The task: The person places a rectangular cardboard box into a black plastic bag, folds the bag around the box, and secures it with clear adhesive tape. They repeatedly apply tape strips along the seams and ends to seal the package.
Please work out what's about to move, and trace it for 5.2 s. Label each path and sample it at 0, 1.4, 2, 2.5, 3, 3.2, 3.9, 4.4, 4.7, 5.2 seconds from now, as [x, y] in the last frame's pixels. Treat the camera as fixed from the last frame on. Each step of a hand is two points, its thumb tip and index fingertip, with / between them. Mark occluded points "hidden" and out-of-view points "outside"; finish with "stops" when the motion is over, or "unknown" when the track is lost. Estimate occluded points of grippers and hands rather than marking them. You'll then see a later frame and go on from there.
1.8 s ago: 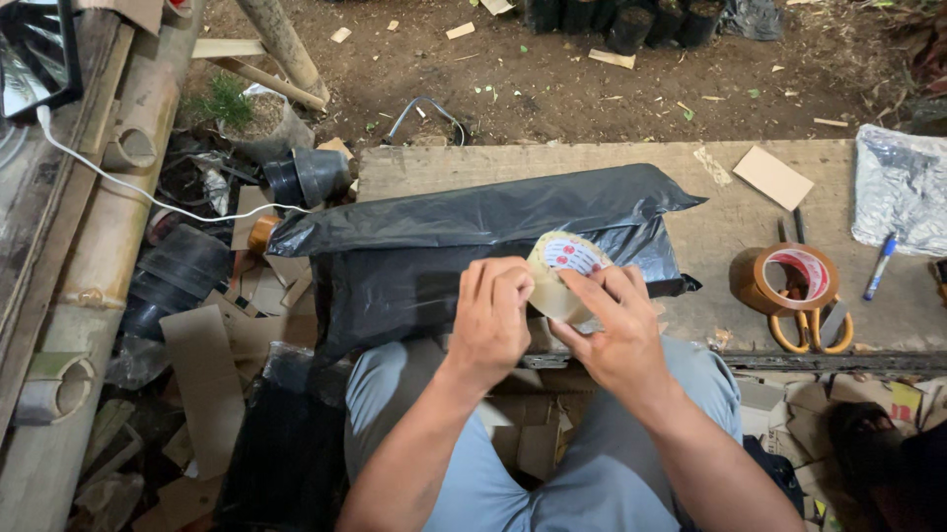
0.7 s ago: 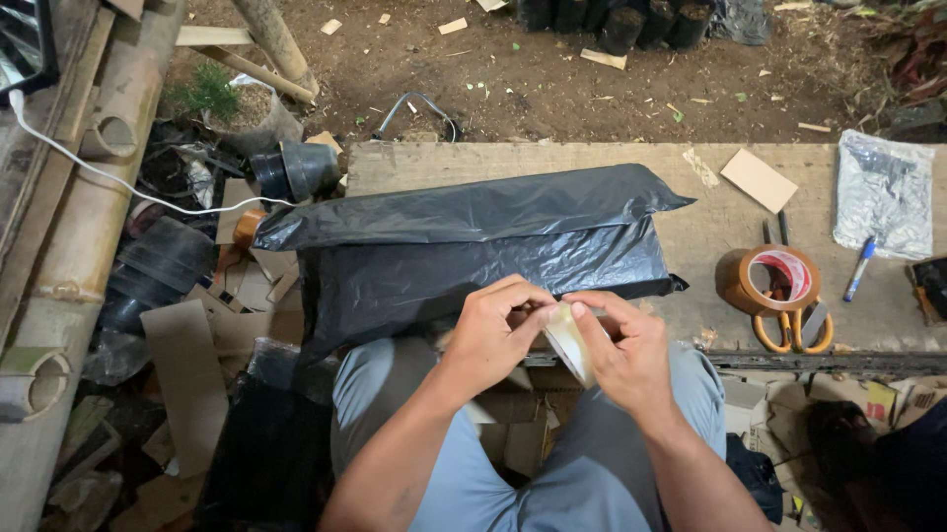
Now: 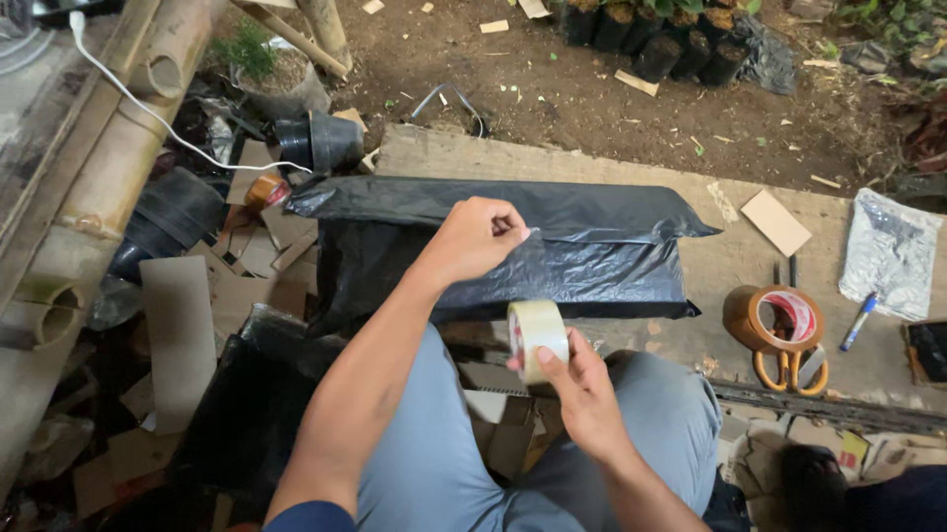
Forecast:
clear adhesive tape roll: [539, 340] [534, 337] [521, 358] [527, 357] [519, 359] [523, 369] [505, 377] [528, 383] [521, 387] [512, 384]
small metal cutter blade: [811, 365] [811, 365] [811, 365] [811, 365] [811, 365] [811, 365] [815, 350] [840, 278] [569, 323] [526, 318]
left hand: [523, 234]/[518, 234] [486, 281]/[488, 247] [485, 279]/[466, 230] [602, 264]/[557, 193] [623, 268]/[598, 194] [565, 302]/[555, 265] [508, 357]/[505, 314] [529, 366]/[537, 343] [526, 365]/[533, 341] [520, 364]/[522, 341]
right hand: [542, 349]/[530, 337] [545, 345]/[531, 341] [525, 358]/[517, 358] [527, 363]/[520, 364] [534, 357]/[514, 361] [551, 361]/[529, 346] [824, 344]/[838, 352] [795, 321]/[792, 307] [575, 335]/[578, 323] [543, 327]/[548, 322]

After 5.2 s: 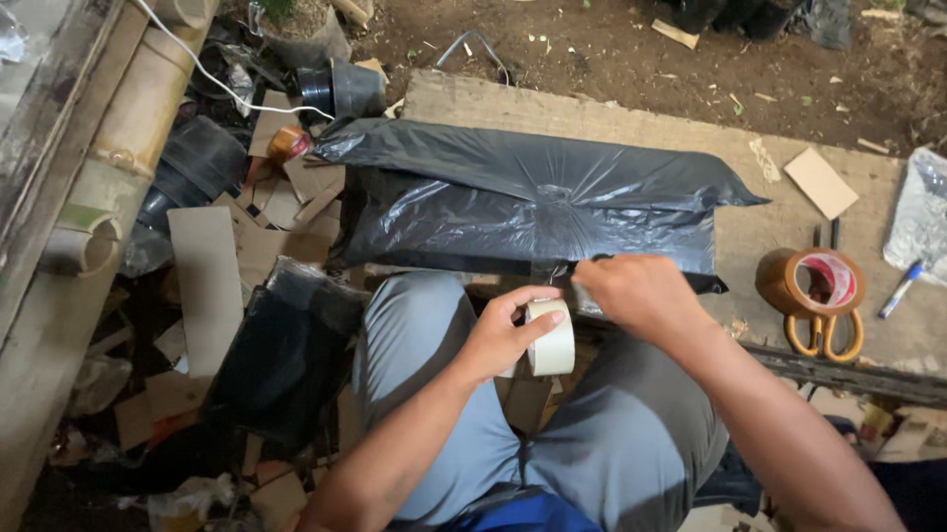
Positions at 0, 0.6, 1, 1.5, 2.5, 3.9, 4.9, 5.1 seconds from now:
clear adhesive tape roll: [549, 337] [549, 405] [568, 487] [558, 480] [681, 325] [673, 298] [655, 297] [650, 304]
small metal cutter blade: [567, 272] [572, 223] [815, 251] [793, 266] [752, 295] stops
left hand: [558, 317]/[560, 295] [569, 406]/[580, 379] [571, 505]/[606, 415] [573, 468]/[574, 466] [675, 247]/[673, 242] [758, 262]/[755, 250] [694, 261]/[706, 221] [697, 266]/[708, 229]
right hand: [585, 281]/[590, 276] [544, 275]/[577, 233] [777, 267]/[777, 271] [671, 283]/[676, 248] [676, 344]/[676, 339] [675, 309]/[674, 295] [636, 344]/[651, 314] [643, 338]/[653, 312]

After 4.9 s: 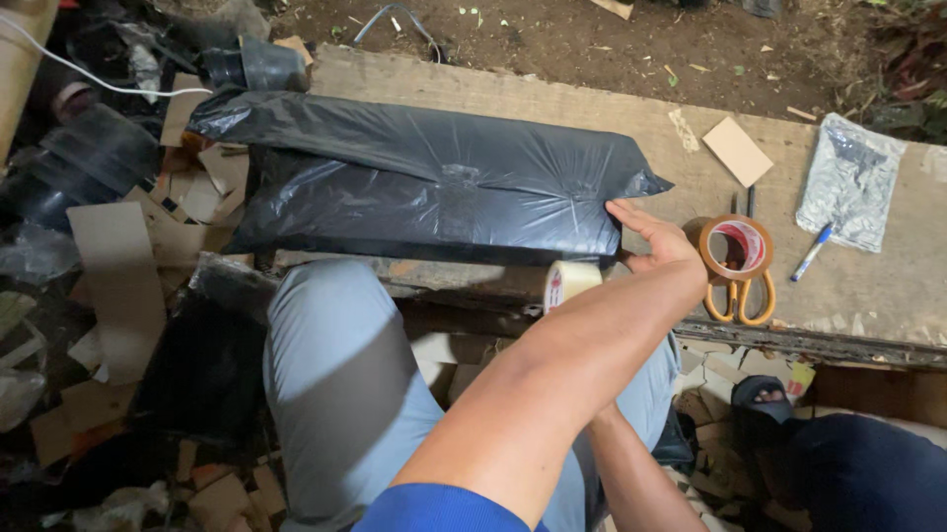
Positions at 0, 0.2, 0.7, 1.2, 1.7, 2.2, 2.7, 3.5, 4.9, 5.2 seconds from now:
clear adhesive tape roll: [571, 290] [567, 297] [563, 322] [576, 334] [563, 330] [557, 330] [563, 334] [553, 339] [247, 280] [108, 358]
box wrapped in black plastic bag: [436, 180] [436, 180] [436, 180] [436, 180] [436, 180] [436, 180] [436, 180] [436, 180] [463, 188] [444, 204]
small metal cutter blade: [663, 281] [663, 281] [663, 281] [663, 281] [663, 281] [651, 270] [577, 267] hidden hidden hidden
left hand: [617, 248]/[628, 206] [620, 253]/[629, 215] [669, 223]/[647, 157] [593, 308]/[578, 260] [571, 326]/[571, 297] [570, 327]/[577, 281] [571, 329]/[572, 302] [564, 334]/[571, 302] [189, 248]/[247, 223] [23, 349]/[96, 294]
right hand: [552, 338]/[569, 306] [560, 332]/[572, 304] [577, 314]/[566, 303] [588, 333]/[573, 316] [645, 276]/[662, 270] [652, 272]/[669, 257] [611, 292]/[594, 271] [550, 264]/[546, 218] [595, 179]/[673, 128] [289, 293]/[285, 239]

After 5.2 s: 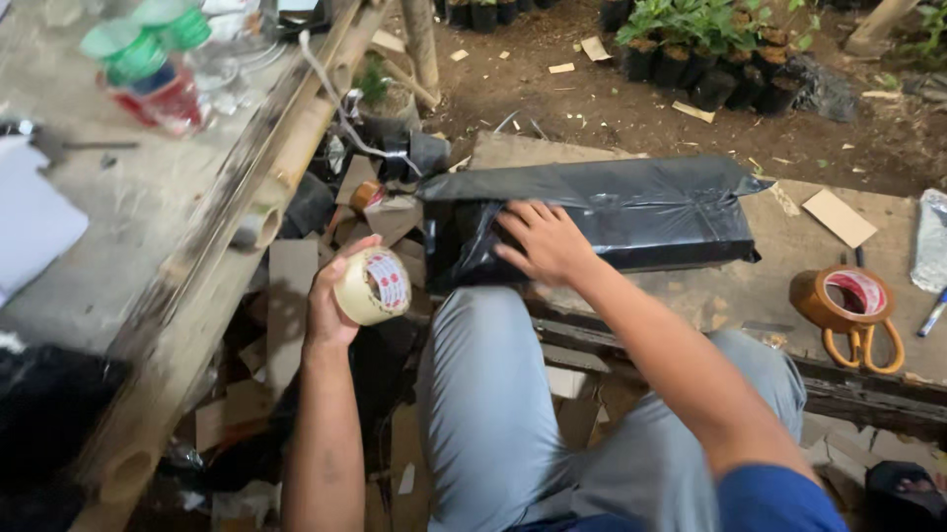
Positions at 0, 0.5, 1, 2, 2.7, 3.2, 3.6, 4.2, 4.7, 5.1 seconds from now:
clear adhesive tape roll: [373, 285] [399, 274] [401, 242] [386, 381] [550, 251] [541, 259] [543, 255] [543, 261] [543, 267] [538, 287]
box wrapped in black plastic bag: [589, 219] [608, 220] [608, 220] [608, 220] [608, 220] [608, 220] [608, 220] [608, 220] [608, 220] [619, 210]
left hand: [338, 263]/[371, 242] [366, 247]/[420, 230] [358, 222]/[406, 186] [329, 391]/[352, 278] [552, 188]/[552, 188] [542, 186]/[531, 185] [538, 195]/[524, 179] [513, 210]/[515, 205] [488, 221]/[496, 199] [491, 222]/[494, 200]
right hand: [500, 252]/[501, 214] [546, 190]/[561, 163] unknown

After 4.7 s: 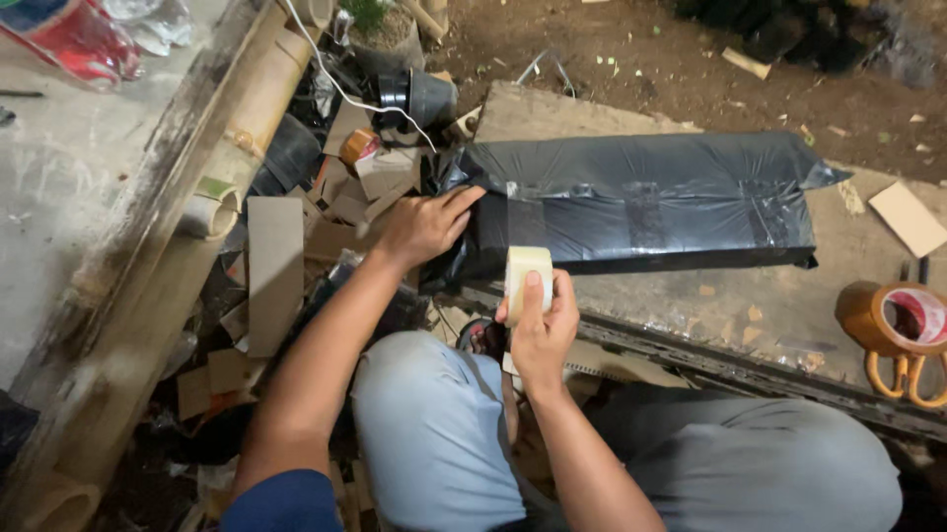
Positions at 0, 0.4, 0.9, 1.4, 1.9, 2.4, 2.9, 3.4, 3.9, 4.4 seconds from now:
clear adhesive tape roll: [528, 284] [522, 304] [524, 299] [516, 307] [510, 308] [515, 311] [519, 325] [519, 325] [516, 329] [502, 332]
box wrapped in black plastic bag: [633, 202] [629, 197] [626, 199] [624, 193] [624, 193] [631, 190] [606, 191] stops
small metal cutter blade: [809, 335] [809, 335] [809, 335] [809, 335] [809, 335] [809, 335] [809, 335] [772, 301] [729, 262] [526, 282]
left hand: [468, 212]/[477, 187] [471, 213]/[475, 187] [470, 213]/[467, 194] [465, 212]/[463, 192] [420, 191]/[419, 177] [588, 210]/[558, 132] [538, 301]/[547, 274] [527, 283]/[539, 266] [514, 319]/[532, 296] [504, 321]/[521, 300]
right hand: [534, 273]/[523, 281] [526, 290]/[518, 300] [532, 296]/[523, 303] [522, 309]/[515, 312] [509, 308]/[507, 315] [520, 303]/[510, 307] [548, 324]/[523, 295] [809, 353]/[842, 300] [755, 270]/[726, 265] [549, 278]/[539, 273]

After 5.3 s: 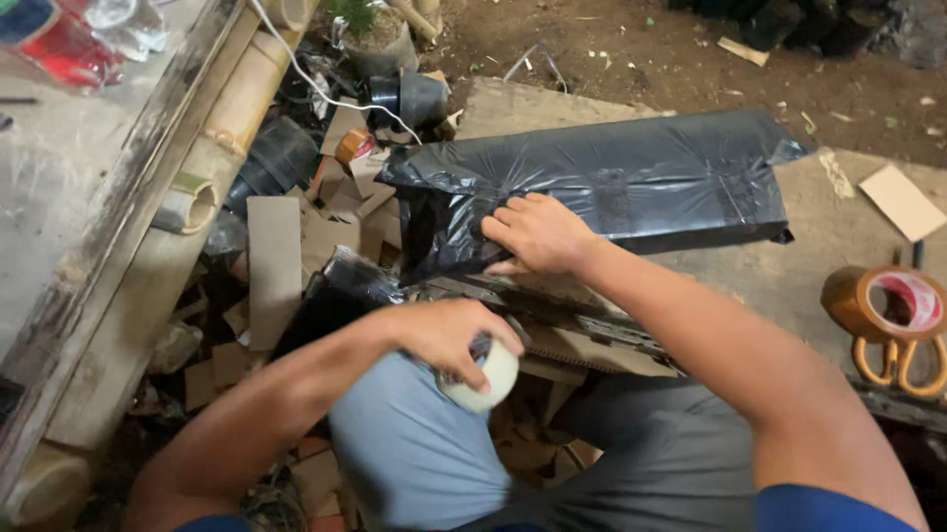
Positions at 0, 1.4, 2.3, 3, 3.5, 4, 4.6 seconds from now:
clear adhesive tape roll: [481, 372] [708, 328] stops
box wrapped in black plastic bag: [592, 189] [585, 191] outside [615, 57] [616, 76] [607, 79] [585, 98]
left hand: [480, 393]/[516, 356] [636, 254]/[646, 253] [573, 185]/[523, 92] [583, 131]/outside [642, 39]/outside [504, 1]/outside unknown
right hand: [485, 275]/[497, 233] [566, 131]/[591, 108] [714, 104]/outside [668, 113]/outside outside outside outside

